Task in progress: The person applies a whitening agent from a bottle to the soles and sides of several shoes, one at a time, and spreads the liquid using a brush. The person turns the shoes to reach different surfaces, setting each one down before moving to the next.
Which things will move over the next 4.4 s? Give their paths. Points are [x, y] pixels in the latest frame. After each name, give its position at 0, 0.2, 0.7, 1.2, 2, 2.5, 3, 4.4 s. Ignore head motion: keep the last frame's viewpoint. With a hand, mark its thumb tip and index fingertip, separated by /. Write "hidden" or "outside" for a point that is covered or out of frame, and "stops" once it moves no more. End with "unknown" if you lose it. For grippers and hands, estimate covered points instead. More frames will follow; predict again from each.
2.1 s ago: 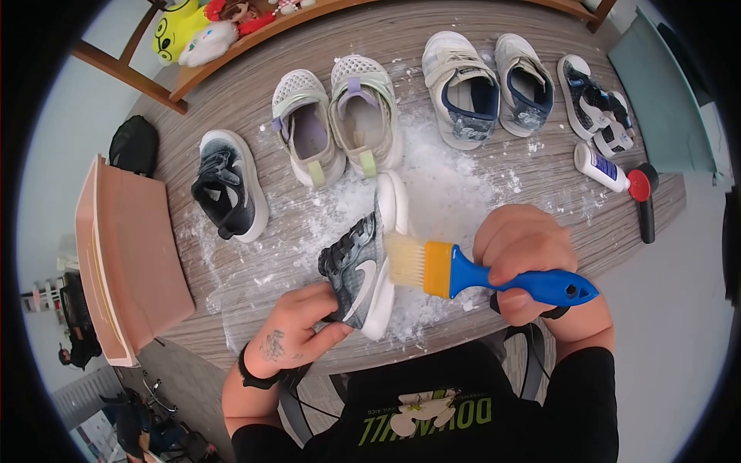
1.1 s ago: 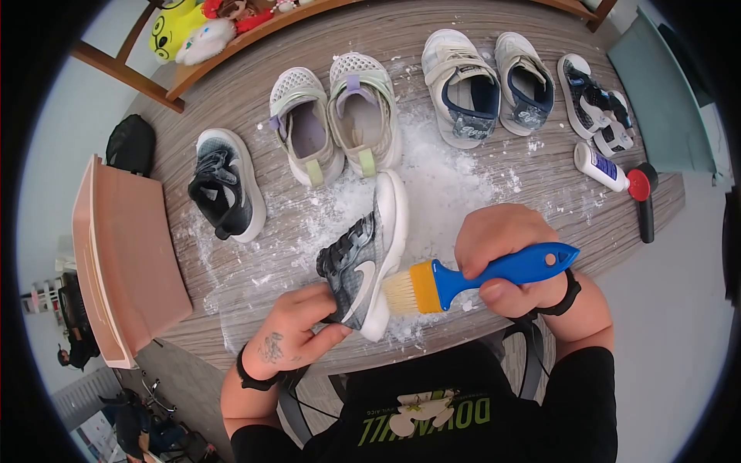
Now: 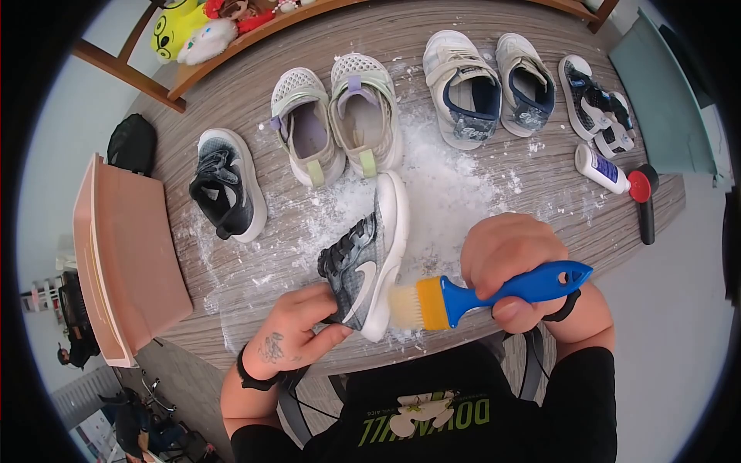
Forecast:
black and grey Nike sneaker: [366, 260] [366, 260] [365, 261] [366, 259] [364, 264] [315, 252] hidden [132, 76]
blue-handled paintbrush: [480, 296] [475, 284] [479, 275] [471, 310] [463, 329] [585, 312] hidden [349, 273]
left hand: [346, 331]/[344, 317] [348, 330]/[347, 316] [347, 332]/[344, 317] [347, 331]/[344, 316] [347, 331]/[339, 317] [332, 332]/[316, 323] [230, 161]/[172, 145] [96, 188]/[100, 128]
right hand: [481, 309]/[482, 294] [473, 296]/[475, 281] [484, 301]/[490, 276] [472, 335]/[471, 315] [477, 333]/[477, 310] [603, 322]/[599, 271] unknown

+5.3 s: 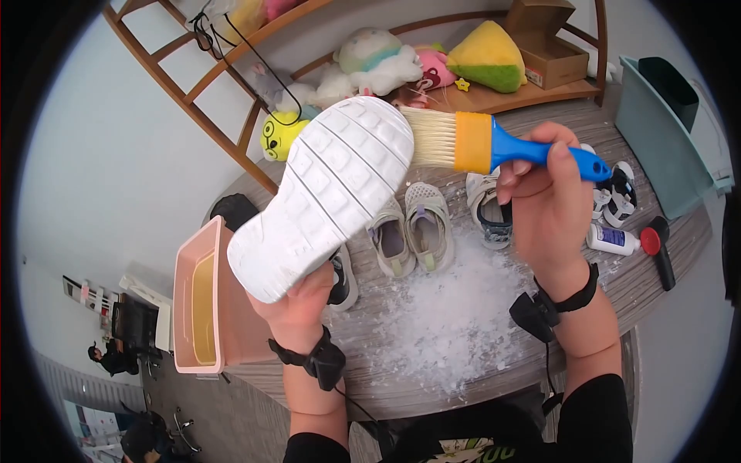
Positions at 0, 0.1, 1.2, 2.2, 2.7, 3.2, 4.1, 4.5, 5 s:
black and grey Nike sneaker: [324, 197] [345, 202] [289, 287] [295, 287] stops
black and grey Nike sneaker: [343, 280] [343, 280] [343, 280] [349, 279] [369, 316] [369, 317] [408, 325] stops
blue-handled paintbrush: [505, 147] [518, 132] [500, 208] [479, 330] [467, 332] stops
white bottle with blue label: [613, 240] [613, 240] [613, 240] [613, 240] [607, 238] [602, 257] [505, 278] [506, 290] [513, 302]
left hand: [244, 242]/[273, 214] [257, 243]/[286, 220] [298, 307]/[295, 305] [336, 295]/[326, 290] [361, 362]/[351, 356] [378, 361]/[371, 352] [394, 378]/[389, 364] stops
right hand: [563, 143]/[529, 131] [573, 129]/[543, 114] [547, 259]/[538, 190] [498, 359]/[481, 348] [603, 263]/[598, 234] [585, 273]/[589, 244] [480, 292]/[491, 245] [477, 311]/[481, 262] [474, 327]/[480, 273]

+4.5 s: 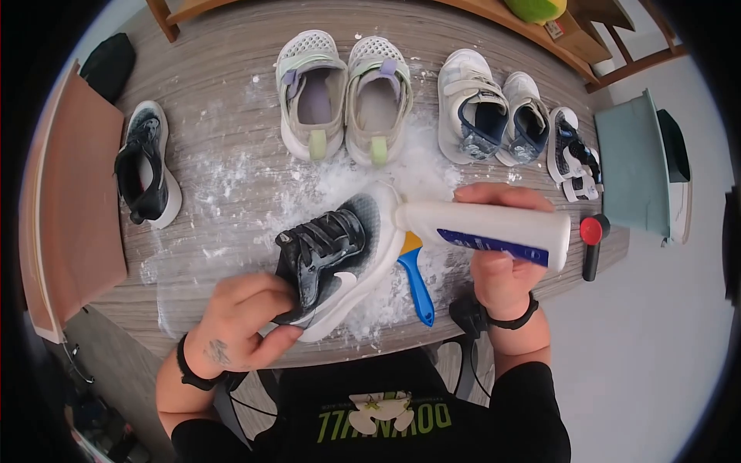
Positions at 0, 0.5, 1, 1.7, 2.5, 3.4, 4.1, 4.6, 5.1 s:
white bottle with blue label: [484, 231] [484, 251] [486, 246] [479, 241] [477, 270] [469, 259] [445, 329] [444, 328] [425, 339]
right hand: [487, 274]/[504, 192] [464, 291]/[501, 212] [453, 284]/[474, 205] [465, 293]/[470, 193] [438, 305]/[459, 224] [448, 308]/[441, 217] [404, 351]/[408, 280] [398, 353]/[412, 287] [387, 358]/[389, 309]

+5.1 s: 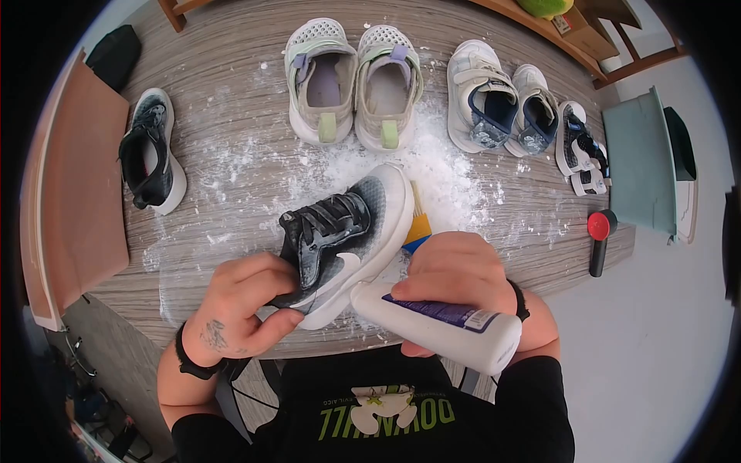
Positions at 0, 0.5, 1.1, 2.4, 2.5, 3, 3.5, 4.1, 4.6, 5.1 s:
black and grey Nike sneaker: [345, 243] [345, 243] [344, 243] [340, 241] [329, 223] hidden hidden outside outside outside
white bottle with blue label: [438, 324] [414, 337] [430, 316] [440, 337] [460, 351] [706, 316] [534, 339] [514, 383] [552, 366] [595, 350]
right hand: [396, 346]/[399, 294] [392, 354]/[380, 314] [396, 341]/[393, 293] [411, 359]/[404, 321] [425, 370]/[426, 335] unknown

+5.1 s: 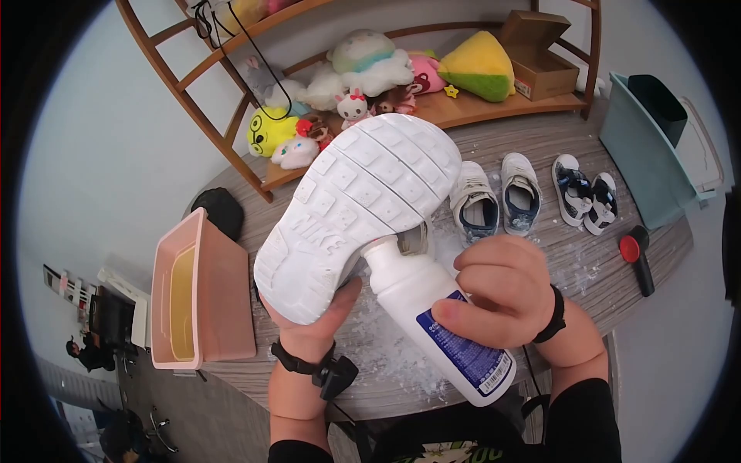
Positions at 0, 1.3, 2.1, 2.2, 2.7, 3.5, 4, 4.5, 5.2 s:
black and grey Nike sneaker: [357, 211] [334, 220] [408, 279] [414, 282] [420, 285] [415, 306] [410, 320] [406, 317] [419, 286]
white bottle with blue label: [441, 322] [495, 296] [542, 177] [519, 176] [469, 185] [461, 211] [461, 224] [459, 221] [457, 197]
left hand: [352, 276]/[339, 226] [267, 252]/[298, 211] [303, 269]/[336, 273] [315, 270]/[347, 275] [350, 255]/[374, 255] [354, 252]/[394, 247] [373, 260]/[408, 261] [370, 260]/[395, 267] [394, 254]/[432, 238]
right hand: [452, 303]/[429, 308] [480, 285]/[481, 276] [528, 189]/[510, 149] [508, 183]/[484, 178] [469, 192]/[451, 206] [451, 225]/[433, 238] [442, 238]/[423, 259] [436, 244]/[422, 240] [448, 204]/[427, 210]

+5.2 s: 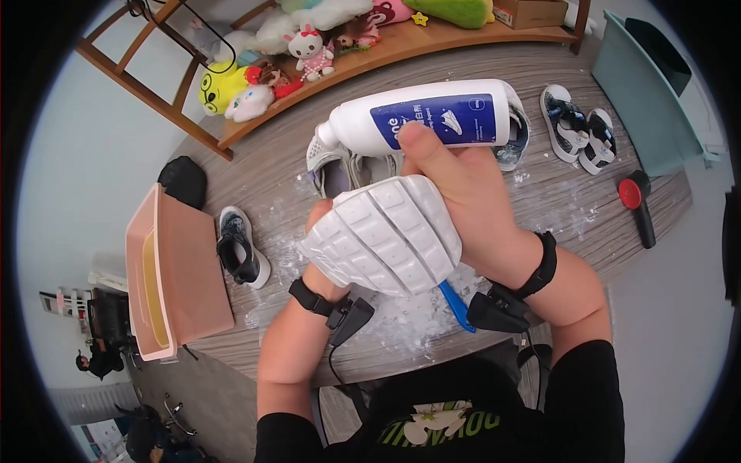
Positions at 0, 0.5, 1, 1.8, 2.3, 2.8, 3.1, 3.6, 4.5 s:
black and grey Nike sneaker: [382, 236] [382, 233] [382, 226] [388, 217] [335, 149] [287, 142] [284, 142] [308, 150] [311, 142]
white bottle with blue label: [417, 117] [415, 120] [411, 119] [418, 109] [537, 62] [414, 177] [417, 213] [391, 295] [376, 315]
left hand: [352, 198]/[398, 174] [331, 202]/[394, 177] [333, 198]/[389, 170] [330, 192]/[380, 164] [260, 191]/[291, 153] [243, 190]/[266, 147] [231, 195]/[260, 148] [240, 213]/[275, 164] [240, 201]/[286, 159]
right hand: [403, 127]/[378, 138] [399, 133]/[373, 131] [401, 128]/[378, 123] [414, 109]/[387, 123] [514, 59]/[505, 53] [376, 211]/[386, 118] [376, 252]/[373, 155] [384, 281]/[341, 251] [385, 293]/[332, 288]

